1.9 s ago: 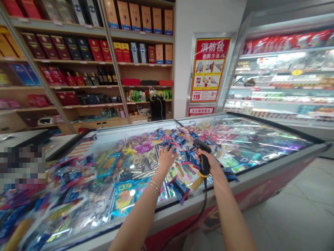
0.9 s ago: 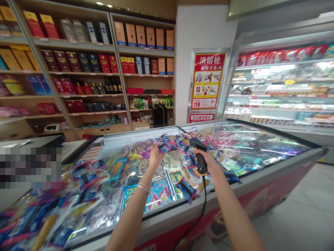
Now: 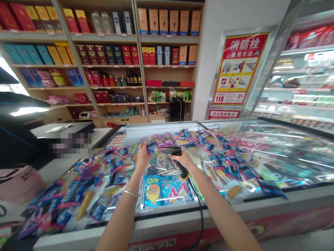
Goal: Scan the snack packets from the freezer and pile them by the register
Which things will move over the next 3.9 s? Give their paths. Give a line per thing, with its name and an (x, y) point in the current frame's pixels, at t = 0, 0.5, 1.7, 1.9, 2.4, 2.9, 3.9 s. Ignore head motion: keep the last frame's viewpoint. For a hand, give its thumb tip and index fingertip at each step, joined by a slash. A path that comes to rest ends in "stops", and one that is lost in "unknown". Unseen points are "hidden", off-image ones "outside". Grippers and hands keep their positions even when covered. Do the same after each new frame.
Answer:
black corded barcode scanner: (177, 158) (178, 158) (177, 157) (172, 154) (138, 173) (140, 172) (212, 146)
blue and pink snack packet: (152, 148) (153, 148) (149, 145) (140, 144) (85, 175) hidden hidden
left hand: (149, 153)/(149, 143) (149, 154)/(149, 143) (147, 152)/(146, 141) (137, 152)/(135, 140) (102, 180)/(93, 172) (96, 183)/(93, 173) (175, 145)/(176, 140)
right hand: (170, 157)/(172, 158) (171, 157)/(172, 159) (170, 154)/(171, 155) (165, 152)/(167, 153) (131, 169)/(133, 171) (134, 169)/(134, 171) (204, 142)/(207, 143)

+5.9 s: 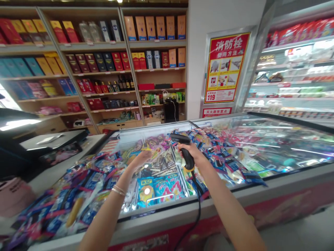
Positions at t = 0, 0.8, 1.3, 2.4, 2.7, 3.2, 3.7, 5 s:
black corded barcode scanner: (185, 149) (167, 159) (164, 163) (164, 162) (164, 162) (164, 162) (164, 162) (165, 159)
clear packet with yellow snack: (152, 152) (134, 149) (136, 152) (137, 152) (136, 151) (135, 150) hidden (140, 148)
left hand: (153, 156)/(152, 154) (137, 148)/(136, 148) (138, 149)/(137, 146) (139, 149)/(137, 146) (139, 149)/(137, 146) (141, 151)/(134, 144) unknown
right hand: (177, 146)/(179, 148) (161, 161)/(163, 162) (160, 167)/(164, 169) (160, 167)/(162, 167) (160, 167)/(162, 167) (160, 168)/(161, 167) (160, 167)/(162, 166) (160, 163)/(163, 163)

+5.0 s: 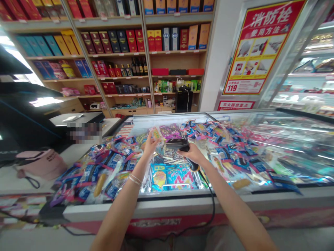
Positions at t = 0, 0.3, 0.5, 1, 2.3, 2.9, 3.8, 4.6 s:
black corded barcode scanner: (184, 150) (173, 150) (155, 151) (145, 156) (194, 137) (226, 142) (226, 142) (174, 147)
clear packet with yellow snack: (157, 135) (132, 135) (112, 135) (101, 144) hidden hidden hidden hidden
blue and pink snack packet: hidden hidden hidden hidden hidden (194, 124) (182, 127) (147, 135)
right hand: (178, 153)/(181, 153) (166, 153)/(170, 154) (146, 154)/(151, 153) (137, 154)/(140, 155) (187, 133)/(188, 134) (218, 138)/(221, 138) (218, 138)/(220, 140) (166, 146)/(169, 148)

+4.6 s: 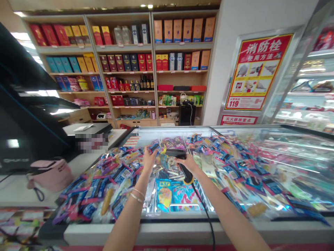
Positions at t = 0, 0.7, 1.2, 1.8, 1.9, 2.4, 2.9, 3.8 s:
black corded barcode scanner: (182, 161) (182, 164) (181, 164) (181, 163) (181, 164) (168, 164) (158, 167) (160, 166)
blue and pink snack packet: (153, 147) (153, 148) (152, 149) (152, 149) (153, 149) (122, 148) (125, 158) (124, 159)
left hand: (156, 149)/(152, 146) (155, 151)/(153, 147) (154, 151)/(153, 148) (154, 151)/(153, 148) (154, 150)/(153, 147) (126, 150)/(122, 141) (130, 158)/(131, 157) (127, 157)/(130, 158)
right hand: (174, 159)/(177, 162) (174, 163)/(176, 165) (174, 164)/(177, 166) (174, 163)/(178, 165) (174, 163)/(177, 165) (162, 162)/(163, 163) (152, 164)/(153, 167) (154, 165)/(156, 163)

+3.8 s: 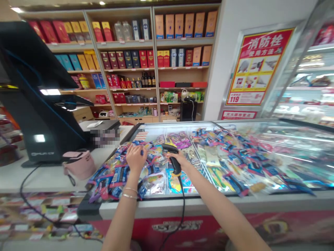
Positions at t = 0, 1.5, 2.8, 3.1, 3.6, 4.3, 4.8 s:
black corded barcode scanner: (173, 156) (255, 154) (199, 149) (198, 152) (199, 152) (192, 151) (168, 159)
blue and pink snack packet: hidden (212, 140) (174, 142) (173, 144) (174, 143) (163, 138) (127, 147)
left hand: (144, 148)/(146, 149) (213, 145)/(211, 139) (177, 148)/(174, 140) (176, 149)/(174, 141) (177, 149)/(175, 141) (165, 138)/(161, 134) (132, 143)/(128, 140)
right hand: (168, 155)/(170, 154) (249, 148)/(253, 146) (194, 147)/(197, 140) (193, 151)/(196, 143) (194, 152)/(195, 144) (186, 149)/(191, 142) (162, 155)/(167, 150)

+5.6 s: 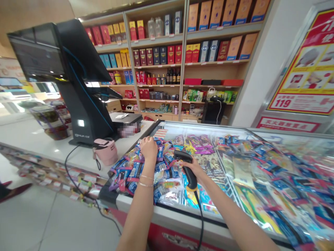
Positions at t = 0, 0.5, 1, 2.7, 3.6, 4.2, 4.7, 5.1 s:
black corded barcode scanner: (187, 166) (195, 162) (274, 160) (311, 178) (232, 170) (234, 169) (229, 167) (201, 168)
clear packet with yellow snack: hidden hidden hidden hidden (198, 152) (197, 152) (179, 143) (146, 142)
left hand: (153, 141)/(154, 139) (154, 139)/(153, 139) (204, 134)/(201, 132) unknown
right hand: (180, 162)/(184, 157) (189, 159)/(192, 154) (265, 153)/(266, 152) (295, 168)/(298, 162) (225, 162)/(230, 163) (226, 162)/(231, 162) (222, 162)/(225, 163) (194, 163)/(196, 163)

